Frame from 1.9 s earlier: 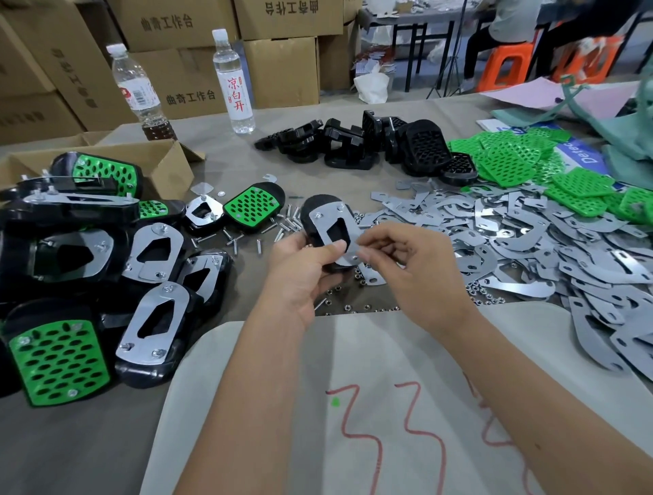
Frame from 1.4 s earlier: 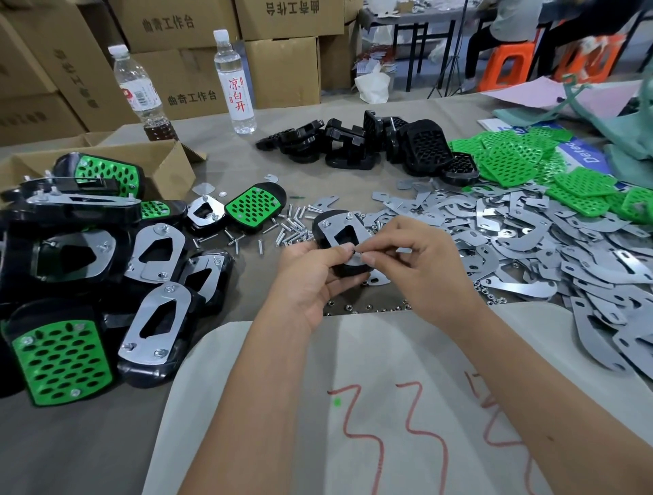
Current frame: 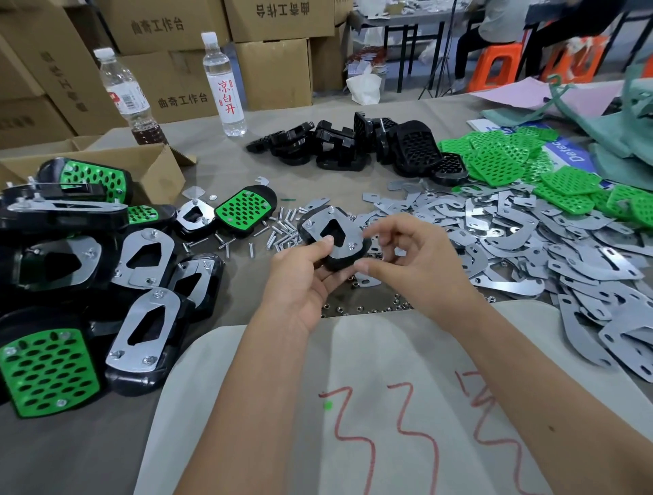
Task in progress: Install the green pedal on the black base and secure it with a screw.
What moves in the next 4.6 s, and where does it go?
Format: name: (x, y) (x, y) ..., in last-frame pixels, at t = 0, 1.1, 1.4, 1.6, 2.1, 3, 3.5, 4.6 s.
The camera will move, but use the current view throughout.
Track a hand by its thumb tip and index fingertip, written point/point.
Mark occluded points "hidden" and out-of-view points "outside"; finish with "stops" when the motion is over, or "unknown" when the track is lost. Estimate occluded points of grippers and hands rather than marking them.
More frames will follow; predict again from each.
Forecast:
black pedal assembly with green grille and metal plate: (334, 237) (332, 244) (335, 242) (338, 244) (372, 264) (377, 268) (375, 269) (385, 280)
left hand: (335, 244)/(341, 240) (345, 247)/(339, 240) (339, 235)/(339, 233) (340, 229)/(341, 234) (378, 221)/(385, 251) (377, 216)/(398, 253) (385, 232)/(402, 256) (401, 259)/(404, 270)
right hand: (354, 268)/(358, 240) (359, 249)/(365, 255) (361, 244)/(370, 255) (363, 238)/(371, 250) (386, 220)/(382, 234) (395, 209)/(397, 237) (382, 223)/(385, 245) (381, 218)/(403, 252)

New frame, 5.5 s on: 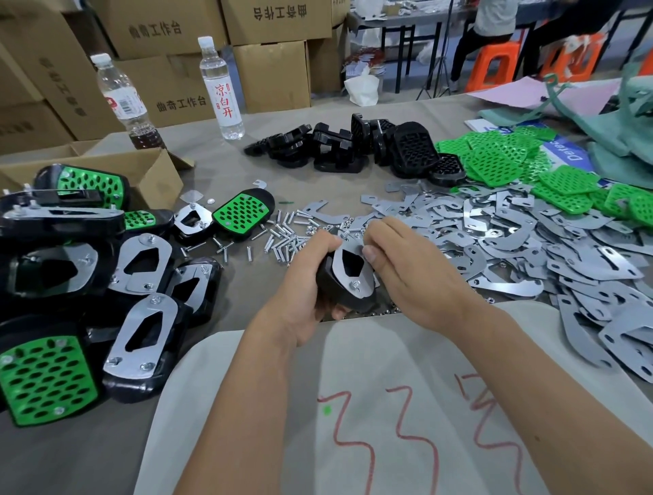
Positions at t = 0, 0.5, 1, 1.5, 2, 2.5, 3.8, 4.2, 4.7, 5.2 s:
black pedal assembly with green grille and metal plate: (348, 274) (344, 261) (329, 260) (328, 246) (343, 242) (331, 251) (350, 242) (342, 234) (323, 255) (328, 252)
left hand: (345, 241)/(362, 271) (339, 227)/(360, 256) (318, 226)/(333, 256) (300, 200)/(323, 233) (327, 225)/(326, 230) (316, 224)/(310, 240) (334, 259)/(324, 244) (327, 214)/(338, 228) (331, 241)/(326, 233) (333, 242)/(329, 229)
right hand: (368, 244)/(376, 258) (376, 227)/(383, 251) (340, 254)/(350, 272) (339, 258)/(359, 263) (375, 233)/(370, 236) (363, 254)/(358, 246) (384, 236)/(375, 224) (365, 245)/(359, 223) (345, 261)/(354, 267) (351, 247)/(370, 271)

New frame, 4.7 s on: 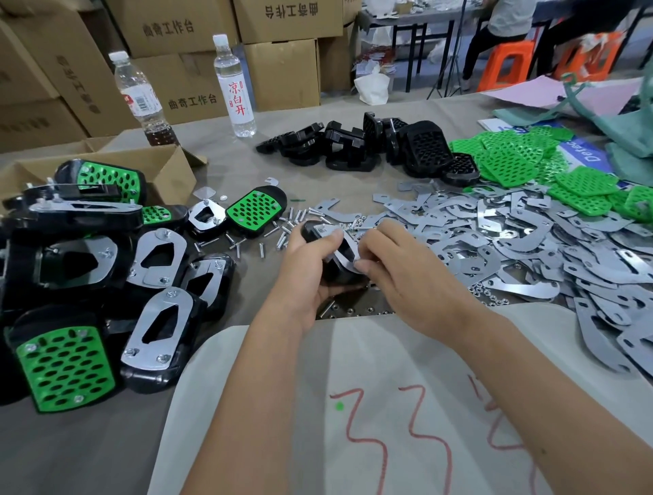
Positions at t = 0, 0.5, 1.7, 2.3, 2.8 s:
black pedal assembly with green grille and metal plate: (336, 252) (341, 250) (365, 266) (372, 271) (378, 266)
left hand: (344, 238)/(339, 231) (346, 239)/(342, 227) (366, 233)/(390, 259) (369, 226)/(395, 275) (381, 225)/(400, 234)
right hand: (358, 258)/(368, 264) (365, 245)/(383, 270) (389, 232)/(394, 248) (388, 221)/(397, 238) (396, 210)/(392, 243)

